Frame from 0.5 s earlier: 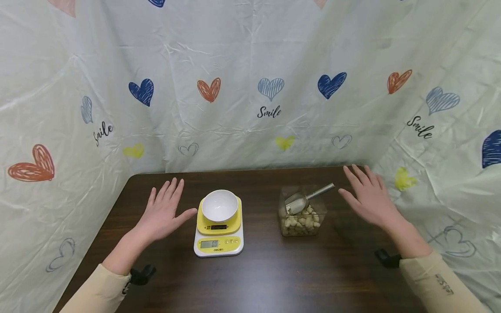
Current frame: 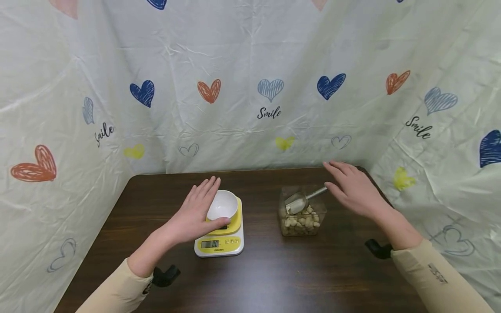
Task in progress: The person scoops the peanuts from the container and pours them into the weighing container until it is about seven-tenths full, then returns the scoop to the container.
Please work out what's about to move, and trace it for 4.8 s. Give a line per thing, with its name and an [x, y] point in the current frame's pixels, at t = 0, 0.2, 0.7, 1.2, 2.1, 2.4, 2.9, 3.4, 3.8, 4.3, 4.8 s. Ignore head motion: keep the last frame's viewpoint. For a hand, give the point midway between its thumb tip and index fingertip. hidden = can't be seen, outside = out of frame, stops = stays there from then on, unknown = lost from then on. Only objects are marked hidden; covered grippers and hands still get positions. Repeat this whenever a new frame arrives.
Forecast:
metal scoop: [301, 203] [301, 203] [301, 203] [301, 203] [305, 195] [307, 195] [303, 199] stops
left hand: [230, 199] [244, 199] [286, 203] [295, 200] stops
right hand: [331, 175] [324, 182] [318, 195] [316, 200] [325, 189] [325, 188] [318, 192] [319, 197] stops

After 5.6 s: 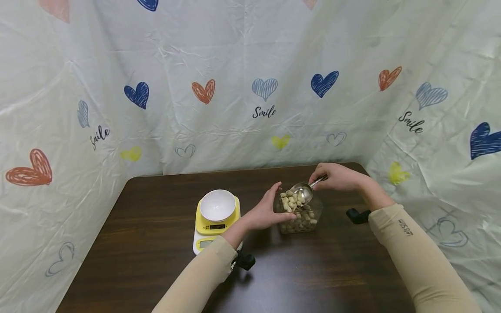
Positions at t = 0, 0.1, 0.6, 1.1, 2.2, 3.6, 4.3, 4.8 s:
metal scoop: [304, 193] [304, 193] [305, 197] [304, 198] [306, 194] [316, 187] [315, 188] [306, 185]
scoopful of peanuts: [291, 201] [291, 201] [292, 203] [292, 204] [293, 200] [301, 193] [299, 191] [291, 187]
left hand: [295, 198] [295, 198] [295, 198] [295, 198] [295, 198] [294, 198] [251, 194] [214, 201]
right hand: [318, 187] [318, 187] [320, 192] [318, 192] [321, 189] [334, 183] [334, 185] [325, 184]

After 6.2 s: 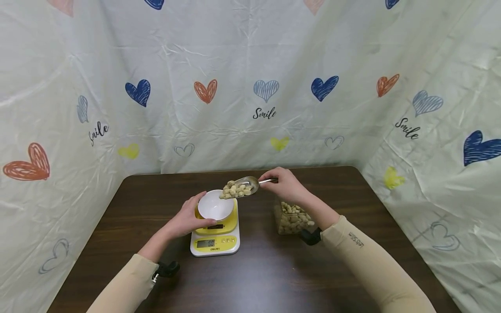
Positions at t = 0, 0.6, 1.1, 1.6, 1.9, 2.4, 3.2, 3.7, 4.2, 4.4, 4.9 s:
metal scoop: [248, 186] [239, 189] [239, 188] [245, 185] [258, 181] [287, 177] [305, 195] [303, 198] [302, 203] stops
scoopful of peanuts: [235, 190] [228, 196] [218, 209] stops
left hand: [217, 207] [217, 207] [217, 207] [214, 204] [214, 196] [241, 200] [286, 203] [294, 199] stops
right hand: [266, 184] [259, 183] [259, 182] [266, 180] [280, 178] [311, 174] [323, 188] [318, 190] [316, 196] stops

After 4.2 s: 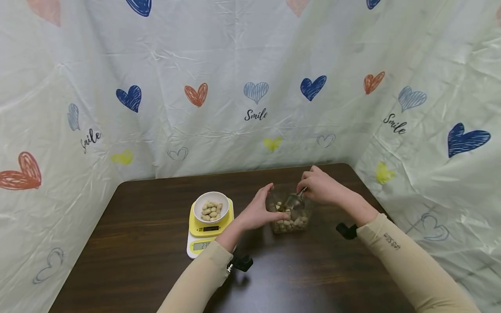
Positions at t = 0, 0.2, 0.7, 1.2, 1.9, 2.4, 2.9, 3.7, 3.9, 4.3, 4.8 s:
metal scoop: [295, 201] [294, 201] [294, 200] [292, 201] [294, 197] [294, 194] [296, 194] [298, 194] stops
right hand: [309, 194] [307, 195] [307, 194] [303, 194] [309, 188] [310, 185] [313, 186] stops

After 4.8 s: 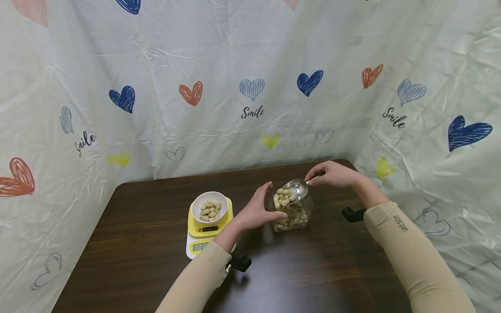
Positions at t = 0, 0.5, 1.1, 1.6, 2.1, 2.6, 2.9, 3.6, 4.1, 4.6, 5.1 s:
metal scoop: [297, 190] [297, 192] [297, 192] [300, 188] [306, 186] [307, 186] [306, 187] [302, 187] [288, 184] [259, 183] [238, 185]
scoopful of peanuts: [284, 197] [284, 200] [285, 198] [286, 196] [291, 192] [290, 191] [290, 190] [286, 188] [270, 185] [243, 185] [225, 189]
left hand: [286, 197] [285, 197] [285, 197] [285, 197] [285, 197] [284, 197] [275, 197] [217, 203] [202, 208] [206, 208] [208, 209]
right hand: [314, 182] [314, 185] [314, 184] [317, 182] [323, 180] [326, 183] [326, 185] [323, 185] [308, 182] [280, 180] [258, 183]

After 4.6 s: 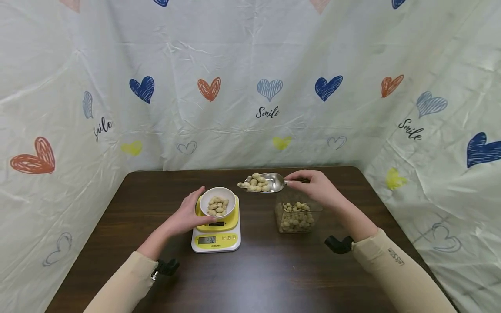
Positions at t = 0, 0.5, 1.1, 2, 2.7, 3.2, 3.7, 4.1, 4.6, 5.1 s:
metal scoop: [272, 183] [251, 184] [241, 187] [255, 180] [305, 176] [310, 188] [306, 193] [302, 200] stops
scoopful of peanuts: [256, 183] [237, 186] [224, 198] [220, 203] stops
left hand: [216, 203] [218, 205] [218, 205] [216, 200] [256, 200] [289, 200] [294, 198] stops
right hand: [293, 182] [270, 183] [259, 182] [278, 177] [329, 178] [331, 182] [321, 185] [316, 193] stops

